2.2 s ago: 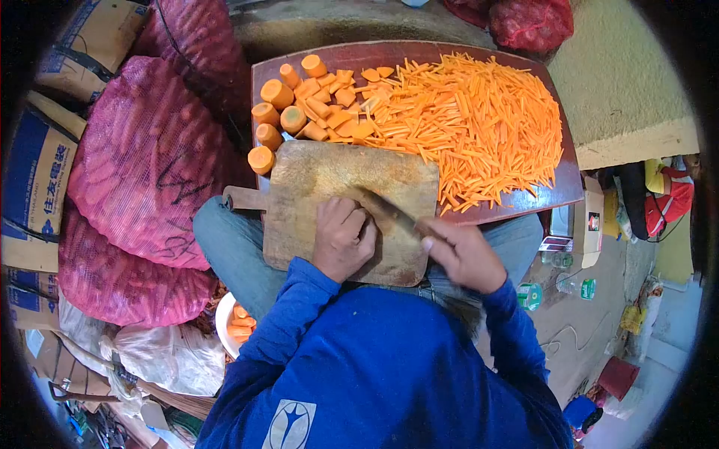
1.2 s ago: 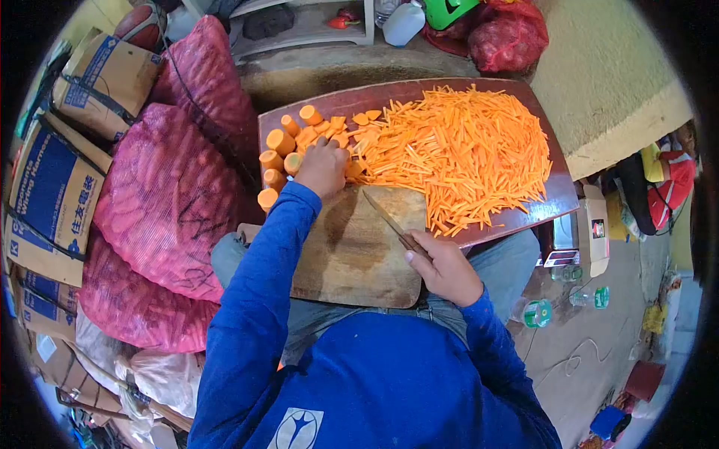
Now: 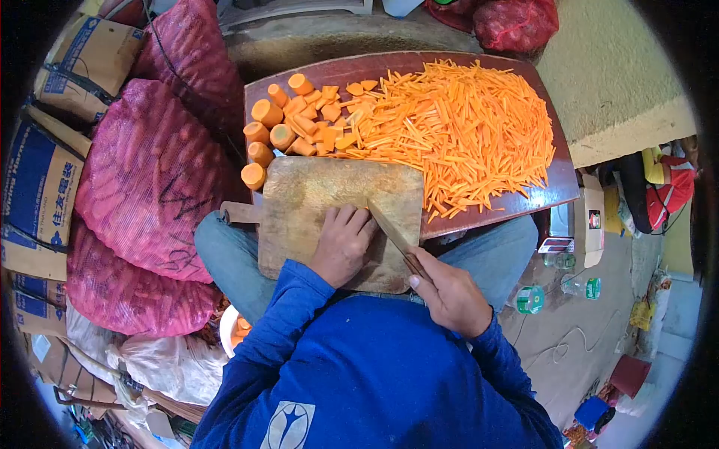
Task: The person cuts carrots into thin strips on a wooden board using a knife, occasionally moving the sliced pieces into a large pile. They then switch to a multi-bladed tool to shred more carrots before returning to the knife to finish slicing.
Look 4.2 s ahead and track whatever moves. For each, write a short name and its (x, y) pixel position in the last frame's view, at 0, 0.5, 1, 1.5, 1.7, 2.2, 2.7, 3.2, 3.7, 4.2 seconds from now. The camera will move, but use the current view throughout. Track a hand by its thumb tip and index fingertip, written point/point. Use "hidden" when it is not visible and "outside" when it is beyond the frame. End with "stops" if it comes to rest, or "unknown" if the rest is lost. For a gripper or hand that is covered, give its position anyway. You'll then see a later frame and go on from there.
kitchen knife with wooden handle: (395, 238) (378, 219) (382, 230) (382, 232) (366, 217) (370, 230) (367, 226) (371, 220) (375, 229) (390, 202)
stack of carrot slices: (353, 183) (365, 212) (369, 210) (367, 210) (368, 209) (367, 211) (368, 210) (368, 214) (371, 211) hidden
left hand: (365, 244)/(374, 222) (365, 239)/(372, 217) (363, 239)/(369, 216) (362, 239)/(366, 221) (361, 239)/(365, 220) (361, 243)/(365, 222) (361, 244)/(362, 223) (359, 238)/(362, 221) (325, 210)/(323, 209) (323, 147)/(327, 135)
right hand: (415, 279)/(413, 249) (397, 258)/(396, 235) (404, 270)/(400, 247) (400, 271)/(398, 247) (386, 256)/(385, 231) (391, 267)/(389, 241) (387, 261)/(385, 242) (391, 253)/(388, 231) (406, 260)/(400, 243) (412, 232)/(410, 219)

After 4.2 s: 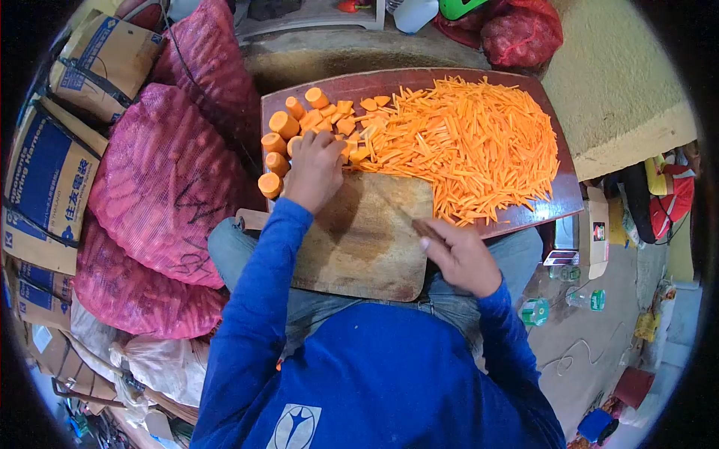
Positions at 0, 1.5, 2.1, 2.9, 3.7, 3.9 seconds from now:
kitchen knife with wooden handle: (402, 213) (403, 244) (388, 230) (383, 225) (397, 242) (422, 206)
stack of carrot slices: (344, 152) (389, 227) (387, 225) (386, 225) (385, 222) hidden
left hand: (339, 159)/(342, 148) (379, 252)/(387, 234) (378, 247)/(383, 230) (381, 252)/(385, 234) (360, 221)/(357, 219) (362, 217)/(358, 212)
right hand: (422, 242)/(420, 230) (413, 278)/(412, 253) (403, 264)/(401, 244) (396, 258)/(394, 237) (421, 268)/(416, 249) (432, 228)/(431, 210)

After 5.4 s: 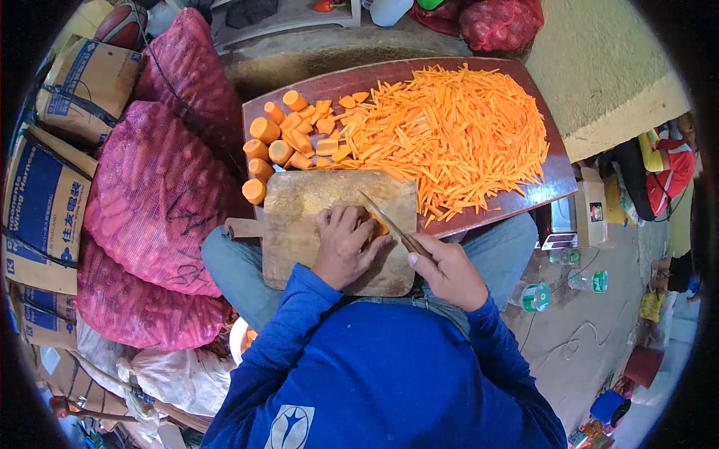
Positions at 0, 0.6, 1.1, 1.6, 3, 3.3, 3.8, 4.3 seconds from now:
kitchen knife with wooden handle: (393, 227) (374, 218) (368, 216) (376, 226) (370, 229) (371, 228) (363, 222) (385, 219)
stack of carrot slices: (377, 229) (371, 218) (371, 212) (373, 220) (377, 222) (376, 221) (374, 216) (376, 231)
left hand: (382, 240)/(373, 226) (374, 245)/(378, 228) (370, 244)/(373, 227) (366, 244)/(368, 229) (367, 248)/(368, 231) (366, 251)/(368, 231) (363, 243)/(363, 232) (364, 231)/(358, 223)
right hand: (411, 256)/(407, 245) (390, 251)/(388, 226) (387, 247)/(382, 220) (393, 261)/(387, 236) (384, 261)/(381, 239) (389, 260)/(382, 234) (380, 255)/(376, 229) (403, 256)/(398, 232)

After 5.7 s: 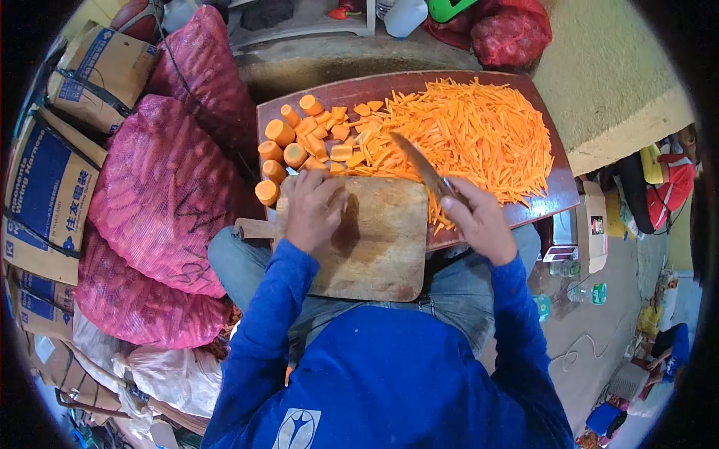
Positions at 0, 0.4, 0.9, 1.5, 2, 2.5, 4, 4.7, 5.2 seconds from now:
kitchen knife with wooden handle: (427, 172) (406, 245) (406, 247) (410, 246) (410, 231) (397, 238) (381, 249) (375, 247) (372, 244)
stack of carrot slices: (342, 153) (343, 151) (346, 149) (348, 146) (381, 231) (378, 239) stops
left hand: (343, 196)/(339, 188) (350, 159)/(340, 154) (344, 156)/(348, 148) (349, 157)/(350, 138) (381, 246)/(376, 229) (371, 257)/(376, 239) (368, 262)/(373, 246) stops
right hand: (441, 203)/(440, 183) (421, 273)/(416, 251) (419, 275)/(412, 255) (423, 270)/(416, 252) (426, 261)/(421, 248) (413, 267)/(410, 252) (403, 282)/(401, 258) (397, 282)/(394, 256) (394, 278)/(391, 255)

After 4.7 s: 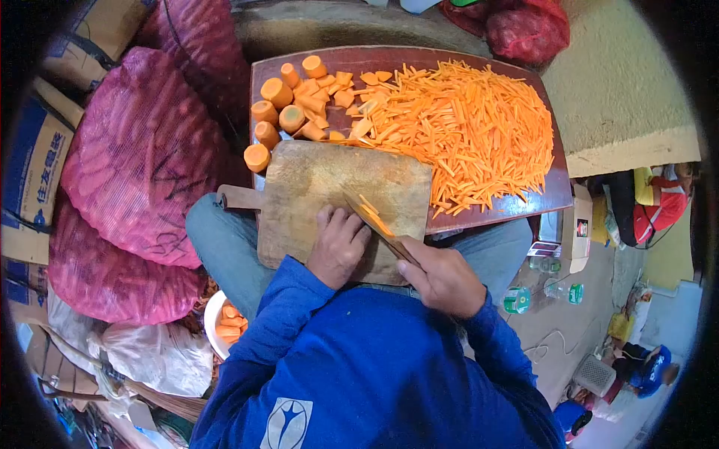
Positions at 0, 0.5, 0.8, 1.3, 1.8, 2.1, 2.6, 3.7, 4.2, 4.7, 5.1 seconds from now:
kitchen knife with wooden handle: (377, 228) (373, 224) (376, 228) (369, 223) (381, 226) (380, 232) (378, 213) (378, 257) (380, 238) (455, 167) (411, 206)
left hand: (362, 241)/(368, 225) (362, 242)/(366, 225) (361, 243)/(363, 226) (360, 241)/(365, 224) (356, 240)/(361, 219) (358, 238)/(361, 219) (356, 235)/(357, 219) (354, 218)/(348, 198) (333, 198)/(325, 186) (335, 173)/(330, 156) (328, 116)/(322, 100)
right hand: (400, 267)/(398, 240) (396, 263)/(393, 238) (398, 266)/(395, 241) (393, 263)/(391, 238) (399, 260)/(394, 237) (399, 264)/(395, 244) (394, 251)/(394, 227) (395, 297)/(407, 280) (410, 270)/(411, 253) (462, 197)/(465, 178) (424, 235)/(423, 221)

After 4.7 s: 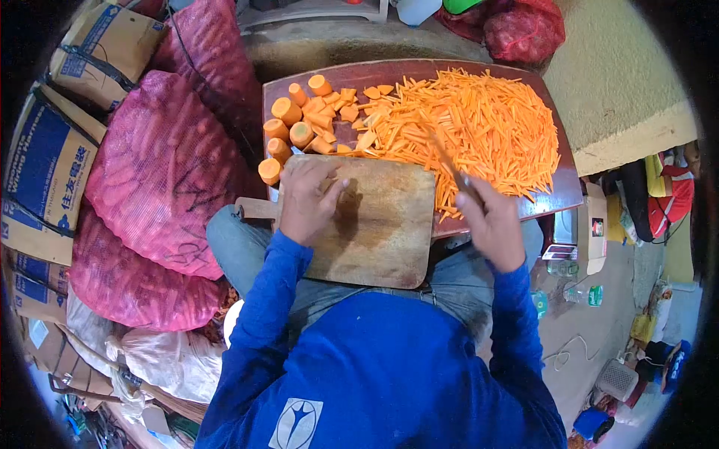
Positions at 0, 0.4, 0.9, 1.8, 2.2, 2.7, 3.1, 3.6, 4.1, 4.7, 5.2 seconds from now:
kitchen knife with wooden handle: (452, 168) (413, 209) (408, 211) (401, 227) (407, 230) (408, 248) (388, 225) (394, 233) (391, 233) (382, 219) (392, 238)
left hand: (341, 182)/(335, 166) (333, 130)/(326, 115) (325, 128)/(322, 114) (365, 227)/(375, 215) (373, 230)/(379, 219) (367, 243)/(379, 218) (372, 239)/(382, 217) (365, 244)/(377, 219) stops
right hand: (459, 197)/(462, 179) (426, 236)/(426, 223) (418, 242)/(418, 228) (422, 257)/(417, 243) (426, 262)/(421, 247) (430, 293)/(429, 259) (409, 259)/(409, 236) (424, 274)/(420, 248) (414, 275)/(414, 246) (406, 256)/(406, 229) (421, 275)/(415, 249)

